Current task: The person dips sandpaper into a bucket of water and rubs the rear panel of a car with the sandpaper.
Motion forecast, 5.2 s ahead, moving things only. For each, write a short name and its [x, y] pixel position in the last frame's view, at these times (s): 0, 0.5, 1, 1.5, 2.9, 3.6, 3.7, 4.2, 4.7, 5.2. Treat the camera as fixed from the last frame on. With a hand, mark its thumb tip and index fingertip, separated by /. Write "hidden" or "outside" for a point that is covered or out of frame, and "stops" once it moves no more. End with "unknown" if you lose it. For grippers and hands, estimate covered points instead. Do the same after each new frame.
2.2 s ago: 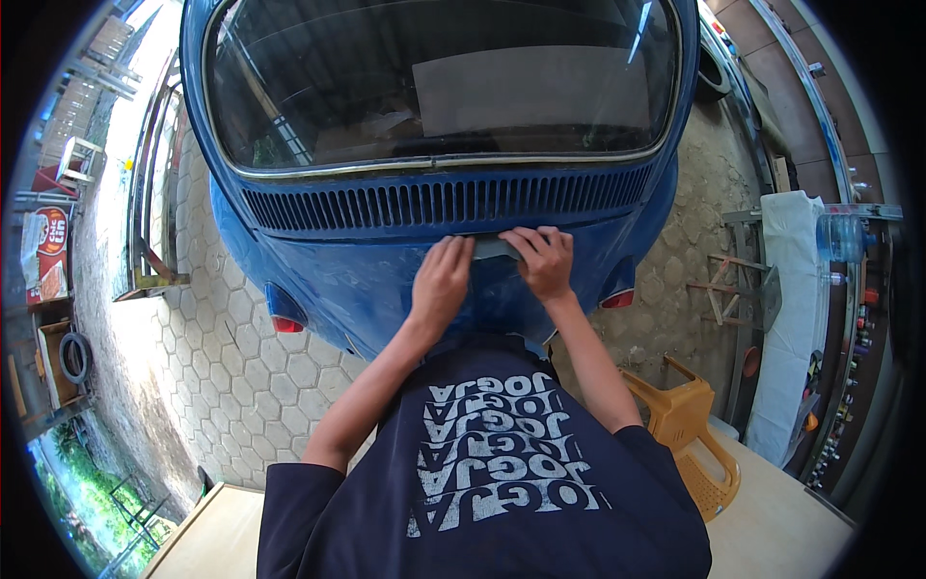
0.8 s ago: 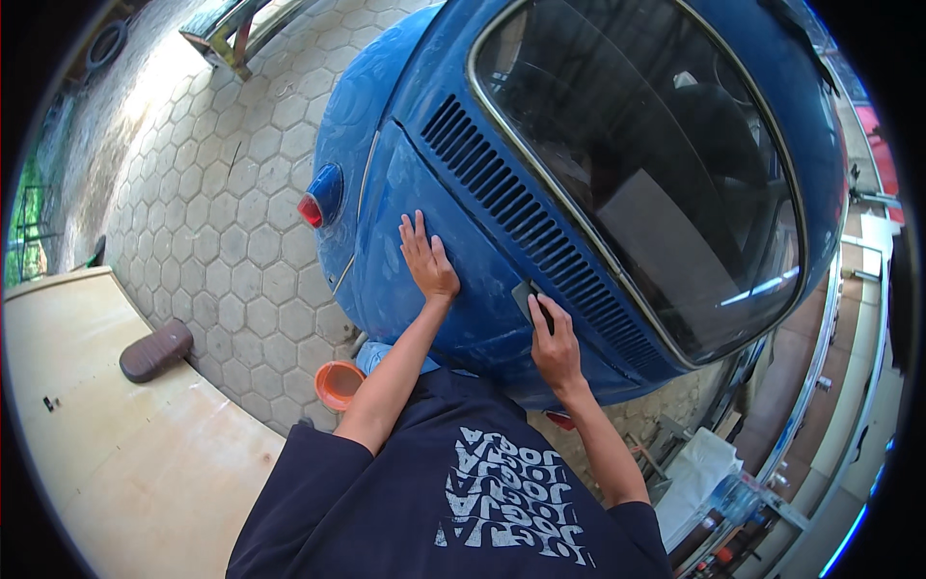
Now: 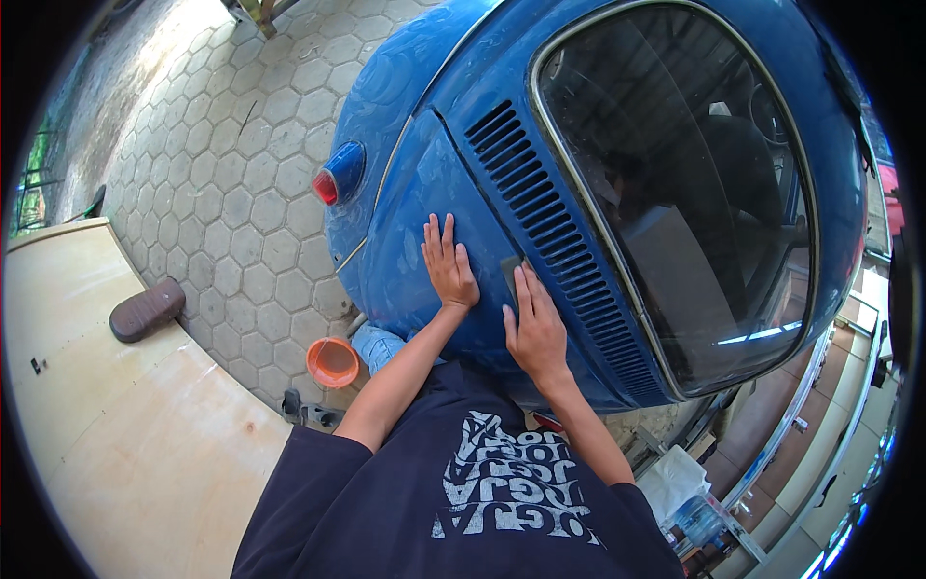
grey sandpaper sheet: [514, 274] [556, 342] [548, 326] [533, 308] hidden hidden hidden [566, 327] [566, 327] [545, 318]
left hand: [458, 246]/[448, 216] [452, 236]/[440, 205] [451, 227]/[440, 196] [447, 218]/[433, 188] [343, 376]/[348, 374] [331, 361]/[332, 355] [330, 365]/[332, 363] [365, 338]/[375, 345] [554, 244]/[575, 238] [512, 253]/[519, 242]
right hand: [510, 309]/[521, 269] [546, 367]/[562, 335] [531, 355]/[553, 318] [520, 336]/[543, 298] [362, 373]/[363, 373] [347, 338]/[341, 346] [349, 342]/[343, 351] [422, 345]/[405, 350] [609, 280]/[587, 265] [543, 329]/[554, 311]

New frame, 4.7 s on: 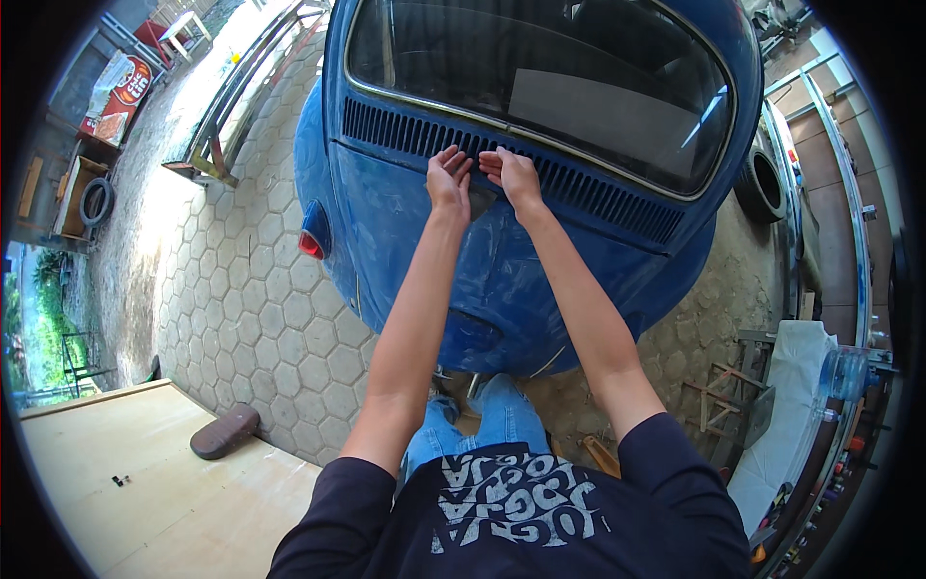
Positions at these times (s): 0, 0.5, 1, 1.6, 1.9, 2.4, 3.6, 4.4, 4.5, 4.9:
grey sandpaper sheet: [480, 201] [456, 199] [447, 193] [496, 213] [452, 197] [498, 214] [430, 186] [433, 194] [423, 188] [431, 188]
left hand: [439, 157]/[458, 146] [428, 191]/[433, 183] [420, 178]/[419, 165] [422, 185]/[416, 178] [422, 184]/[416, 181] unknown
right hand: [500, 149]/[483, 156] [479, 220]/[475, 199] [476, 214]/[467, 193] [506, 239]/[503, 213] [462, 221]/[466, 197] [516, 230]/[508, 214] [455, 207]/[449, 188] [458, 208]/[454, 188] [441, 200]/[438, 180] [454, 205]/[448, 181]

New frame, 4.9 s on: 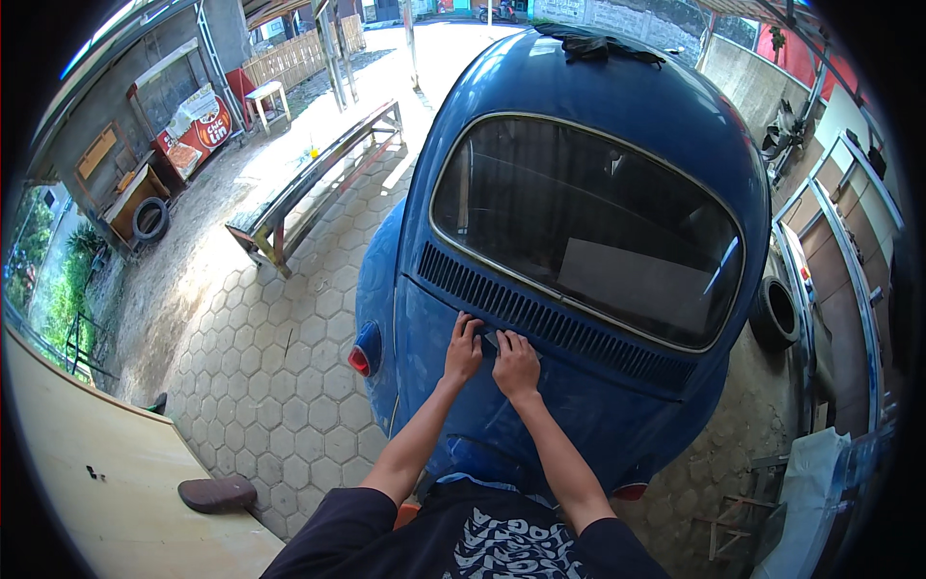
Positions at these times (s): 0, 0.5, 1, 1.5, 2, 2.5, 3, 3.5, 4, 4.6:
grey sandpaper sheet: [491, 340] [519, 356] [527, 352] [518, 351] [517, 354] [498, 357] [515, 362] [471, 348] [471, 350] [454, 329]
left hand: [478, 337]/[480, 323] [516, 365]/[511, 343] [522, 371]/[512, 344] [551, 345]/[509, 344] [556, 349]/[505, 349] [529, 364]/[497, 348] [519, 378]/[521, 359] [488, 362]/[479, 338] [481, 362]/[469, 335] [473, 355]/[471, 333]
right hand: [505, 356]/[503, 334] [533, 379]/[528, 355] [562, 351]/[559, 341] [609, 310]/[613, 300] [610, 327]/[613, 320] [612, 331]/[615, 327] [616, 329]/[618, 327] [621, 336]/[622, 335] [627, 342]/[630, 345] [620, 333]/[624, 333]

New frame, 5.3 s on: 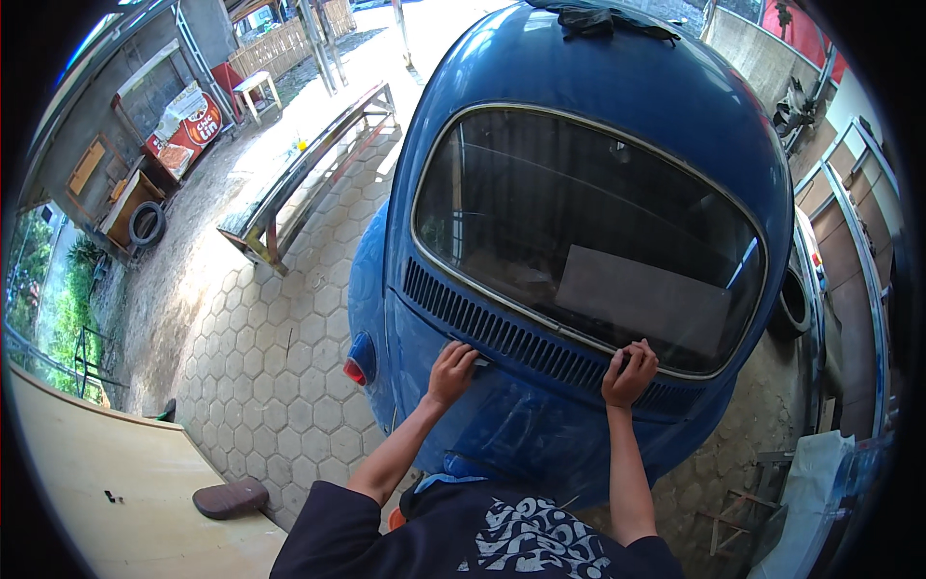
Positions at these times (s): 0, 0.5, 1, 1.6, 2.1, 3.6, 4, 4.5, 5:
grey sandpaper sheet: [470, 360] [546, 398] [566, 406] [535, 394] [514, 387] [508, 378] [515, 381] [493, 368] [488, 356]
left hand: [475, 365]/[481, 353] [523, 396]/[539, 389] [541, 402]/[558, 395] [506, 388]/[522, 381] [489, 378]/[505, 370] [499, 383]/[514, 374] [506, 384]/[520, 373] [481, 368]/[492, 356] [454, 407]/[446, 388]
right hand: [624, 351]/[627, 352] [623, 350]/[626, 350] [641, 375]/[651, 356] [640, 375]/[651, 357] [642, 378]/[653, 358] [639, 376]/[651, 356] [639, 375]/[651, 356] [643, 377]/[654, 357] [512, 391]/[511, 365]

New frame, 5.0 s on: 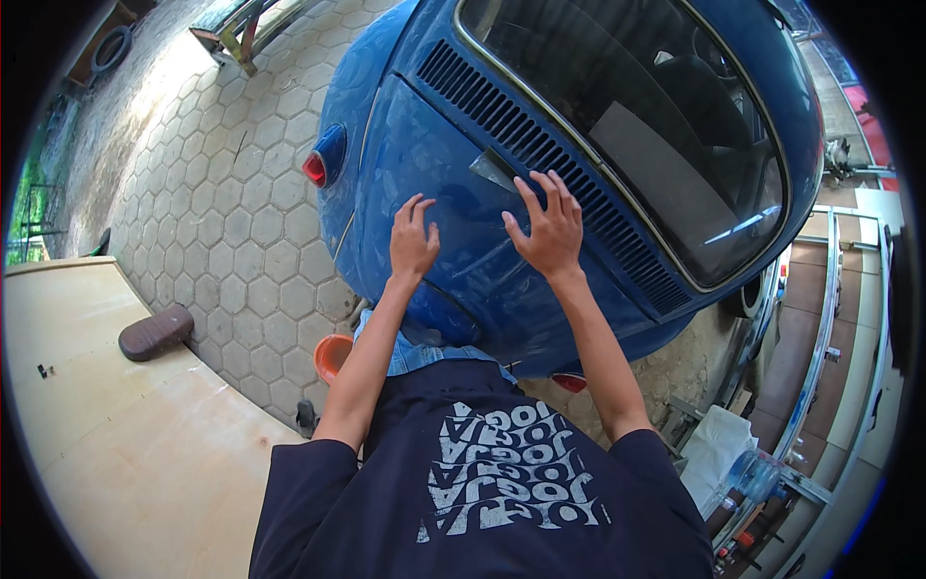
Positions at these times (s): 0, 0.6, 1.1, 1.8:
left hand: [431, 223]/[429, 198] [441, 170]/[427, 150] [441, 173]/[429, 153] [444, 176]/[431, 156]
right hand: [513, 217]/[521, 189] [509, 215]/[513, 178] [490, 207]/[496, 175] [507, 196]/[495, 165]

